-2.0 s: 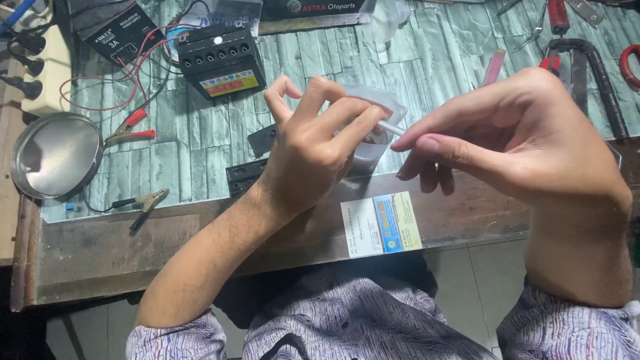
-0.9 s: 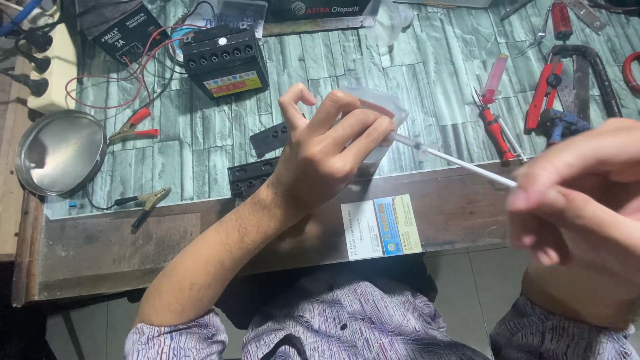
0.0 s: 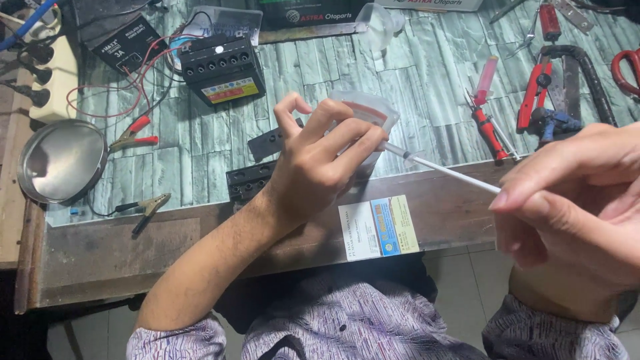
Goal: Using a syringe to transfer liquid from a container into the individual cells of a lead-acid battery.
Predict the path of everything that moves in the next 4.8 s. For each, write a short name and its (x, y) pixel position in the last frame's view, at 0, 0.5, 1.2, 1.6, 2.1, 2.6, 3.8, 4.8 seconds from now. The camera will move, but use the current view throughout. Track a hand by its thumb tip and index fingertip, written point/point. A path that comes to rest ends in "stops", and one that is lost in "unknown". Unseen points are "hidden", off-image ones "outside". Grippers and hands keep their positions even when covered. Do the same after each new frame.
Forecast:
thin clear syringe with white plunger: (400, 152) (384, 133) (220, 150) (220, 164) (247, 163) (269, 161) (286, 161) (290, 159)
left hand: (383, 131)/(376, 139) (373, 123)/(379, 124) (262, 163)/(264, 146) (248, 174)/(255, 179) (267, 170)/(269, 169) (283, 167)/(284, 166) (295, 173)/(294, 166) (294, 173)/(298, 165)
right hand: (523, 202)/(493, 207) (593, 228)/(568, 243) (483, 270)/(465, 286) (509, 268)/(483, 283) (487, 287)/(470, 296) (498, 295)/(480, 305) (493, 284)/(475, 292) (288, 170)/(270, 136)

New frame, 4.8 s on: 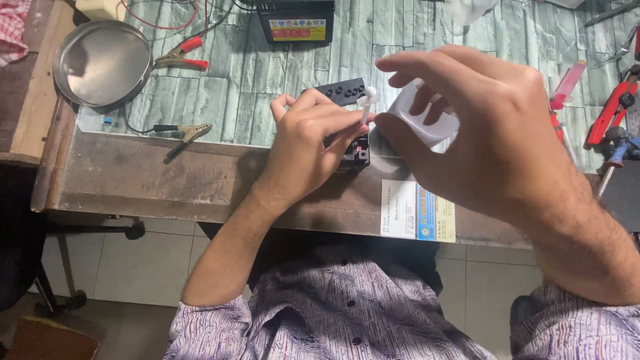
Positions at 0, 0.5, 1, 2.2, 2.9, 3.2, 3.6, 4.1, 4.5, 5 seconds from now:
left hand: (367, 128)/(372, 120) (367, 123)/(364, 126) (369, 121)/(361, 116) (365, 118)/(362, 115) (368, 116)/(366, 115) (367, 116)/(367, 115) (365, 116)/(370, 109) (365, 118)/(364, 111) stops
right hand: (384, 117)/(382, 71) (352, 89)/(362, 94) (342, 82)/(357, 86) (320, 172)/(386, 203) (340, 143)/(368, 137) (389, 171)/(406, 149) (352, 76)/(355, 81) (343, 89)/(349, 92) (339, 88)/(349, 90) (338, 90)/(349, 88)

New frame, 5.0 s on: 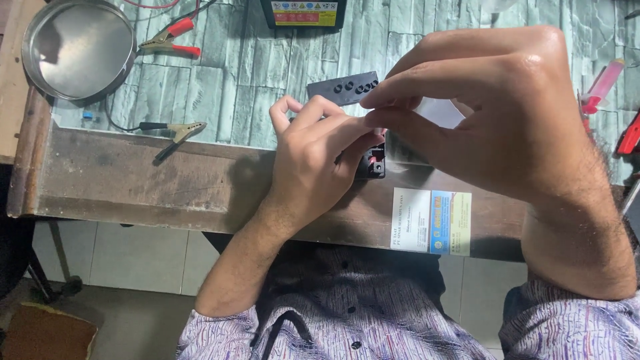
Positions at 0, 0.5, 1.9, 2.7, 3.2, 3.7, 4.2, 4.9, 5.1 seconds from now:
thin clear syringe with white plunger: (381, 131) (381, 131) (373, 121) (380, 115) (371, 121) (378, 115) (366, 116) (377, 113) (370, 116)
left hand: (381, 129)/(376, 125) (379, 129)/(379, 123) (366, 122)/(374, 131) (374, 122)/(368, 136) (367, 125)/(376, 132) (374, 125)/(373, 133) (366, 120)/(364, 130) (372, 126)/(373, 131) (377, 126)/(372, 130)
right hand: (356, 108)/(369, 106) (356, 108)/(367, 111) (353, 75)/(357, 89) (371, 53)/(403, 93) (359, 80)/(381, 100) (376, 51)/(401, 72) (350, 78)/(384, 98) (379, 43)/(396, 53) (341, 86)/(369, 96)

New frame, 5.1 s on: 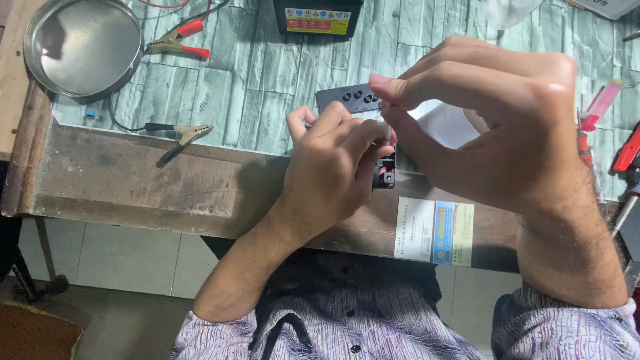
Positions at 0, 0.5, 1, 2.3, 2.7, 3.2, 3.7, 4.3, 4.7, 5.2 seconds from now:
thin clear syringe with white plunger: (387, 130) (395, 124) (386, 130) (394, 129) (398, 123) (398, 120) (386, 133) (392, 113) (411, 96) (598, 120)
left hand: (391, 138)/(386, 142) (377, 138)/(389, 143) (383, 137)/(378, 141) (383, 134)/(383, 144) (381, 132)/(389, 144) (376, 135)/(390, 147) (364, 141)/(386, 143) (377, 146)/(387, 143) (364, 138)/(380, 124) (346, 124)/(363, 113)
right hand: (364, 101)/(392, 112) (400, 59)/(416, 60) (377, 103)/(401, 125) (386, 82)/(400, 118) (428, 50)/(400, 88) (440, 45)/(407, 92) (388, 86)/(382, 119) (363, 85)/(364, 42) (403, 90)/(380, 116) outside

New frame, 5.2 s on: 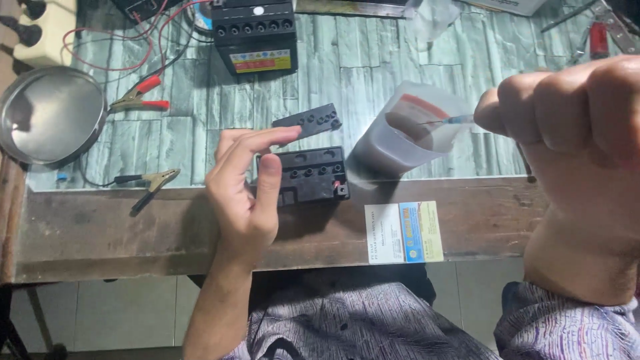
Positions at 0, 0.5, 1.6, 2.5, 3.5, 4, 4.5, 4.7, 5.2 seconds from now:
thin clear syringe with white plunger: (468, 119) (509, 98) (503, 122) (502, 132) (453, 126) (337, 141) (349, 144) (354, 152) (355, 145)
left hand: (273, 153)/(297, 140) (277, 150)/(294, 138) (480, 115)/(467, 124) (494, 113)/(471, 137) (457, 173)/(422, 150) (338, 168)/(326, 156) (350, 164)/(335, 157) (323, 161)/(335, 122) (341, 126)/(368, 113)
right hand: (614, 121)/(622, 149) (616, 49)/(567, 65) (624, 108)/(574, 158) (569, 134)/(522, 178) (499, 195)/(483, 119) (305, 158)/(339, 154) (324, 159)/(350, 156) (336, 155)/(361, 162) (343, 148)/(358, 152)

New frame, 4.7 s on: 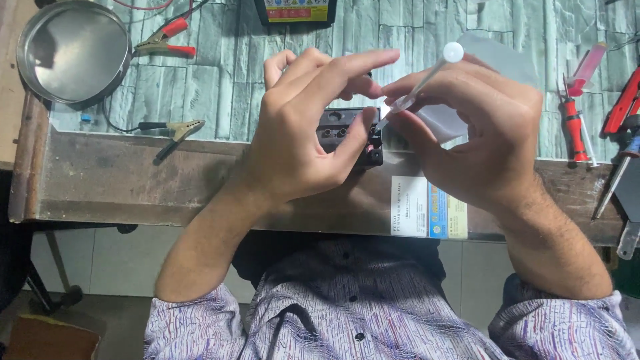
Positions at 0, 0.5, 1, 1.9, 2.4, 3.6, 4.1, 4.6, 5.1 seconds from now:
thin clear syringe with white plunger: (404, 102) (407, 93) (407, 98) (394, 95) (392, 95) (387, 105) (390, 107) stops
left hand: (366, 111)/(391, 64) (394, 71)/(440, 46) (422, 68)/(444, 29) (404, 63)/(419, 37) (400, 68)/(418, 26) (390, 84)/(383, 86) (390, 85)/(382, 89) (389, 92)/(384, 93) (383, 88)/(380, 99)
right hand: (383, 105)/(411, 115) (388, 100)/(406, 105) (406, 96)/(394, 105) (385, 98)/(388, 106) (395, 98)/(394, 106) (378, 100)/(374, 102) (376, 101)/(384, 105) (381, 102)/(384, 108) (394, 111)/(389, 118)

